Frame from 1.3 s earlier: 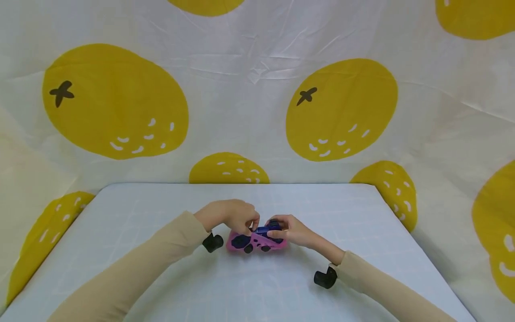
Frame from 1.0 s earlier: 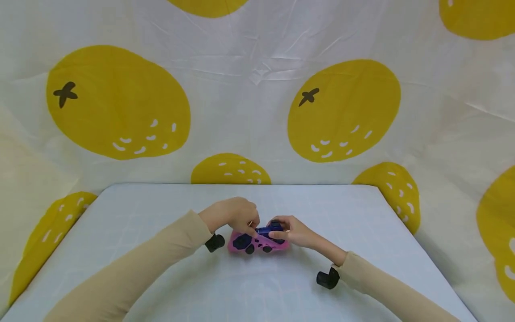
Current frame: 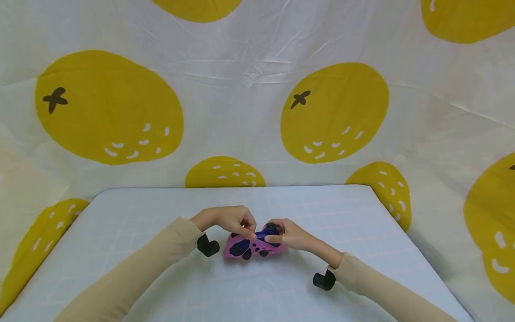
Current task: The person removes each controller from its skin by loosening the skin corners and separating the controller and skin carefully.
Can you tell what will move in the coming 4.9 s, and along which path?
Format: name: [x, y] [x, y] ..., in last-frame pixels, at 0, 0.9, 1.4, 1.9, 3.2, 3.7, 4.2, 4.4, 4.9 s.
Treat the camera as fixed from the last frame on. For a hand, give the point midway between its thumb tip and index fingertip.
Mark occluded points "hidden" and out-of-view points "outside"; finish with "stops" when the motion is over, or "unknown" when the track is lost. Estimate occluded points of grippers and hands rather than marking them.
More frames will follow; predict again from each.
left hand: [247, 240] [246, 236] [244, 236] [243, 237] [232, 241] [228, 245] [227, 249] stops

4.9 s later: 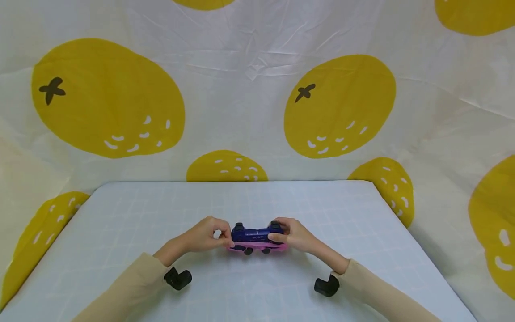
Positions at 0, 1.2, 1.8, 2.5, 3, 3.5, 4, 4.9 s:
left hand: [229, 248] [228, 255] [229, 254] [230, 249] [226, 247] [224, 251] [227, 245] [241, 228]
right hand: [267, 235] [268, 228] stops

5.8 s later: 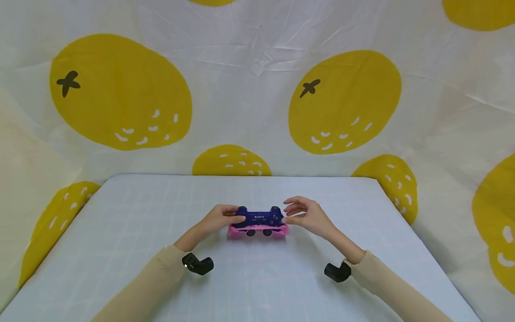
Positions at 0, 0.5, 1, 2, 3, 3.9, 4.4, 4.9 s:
dark blue game controller: [258, 219] [256, 216] [255, 215] [251, 215] [251, 214] stops
pink silicone controller skin: [258, 230] [256, 227] [253, 225] [246, 225] stops
right hand: [283, 214] [276, 215] [265, 219] [256, 225] [255, 227] [251, 223] [249, 225] [245, 224]

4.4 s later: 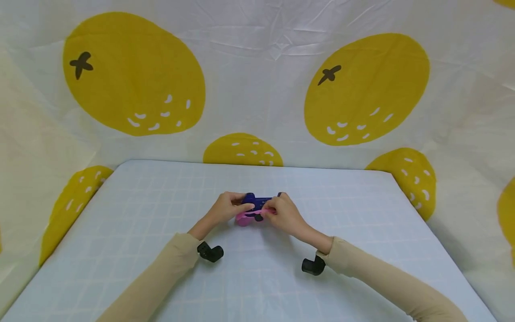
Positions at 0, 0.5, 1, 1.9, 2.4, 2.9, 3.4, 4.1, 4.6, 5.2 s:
right hand: [262, 217] [258, 215] [261, 226] [274, 217] [276, 219] [277, 228] [280, 230] [278, 230] [262, 224] [262, 228]

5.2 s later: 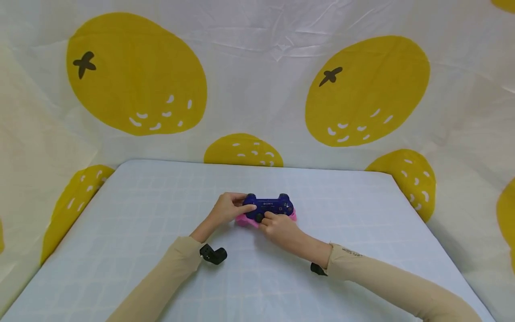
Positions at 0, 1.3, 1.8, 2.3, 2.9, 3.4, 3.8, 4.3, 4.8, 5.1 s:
pink silicone controller skin: [255, 223] [267, 221] stops
left hand: [251, 203] [249, 204] [244, 210] [241, 214] [240, 216] [239, 212] [240, 213] [237, 217] stops
right hand: [263, 228] [295, 206] [294, 212] stops

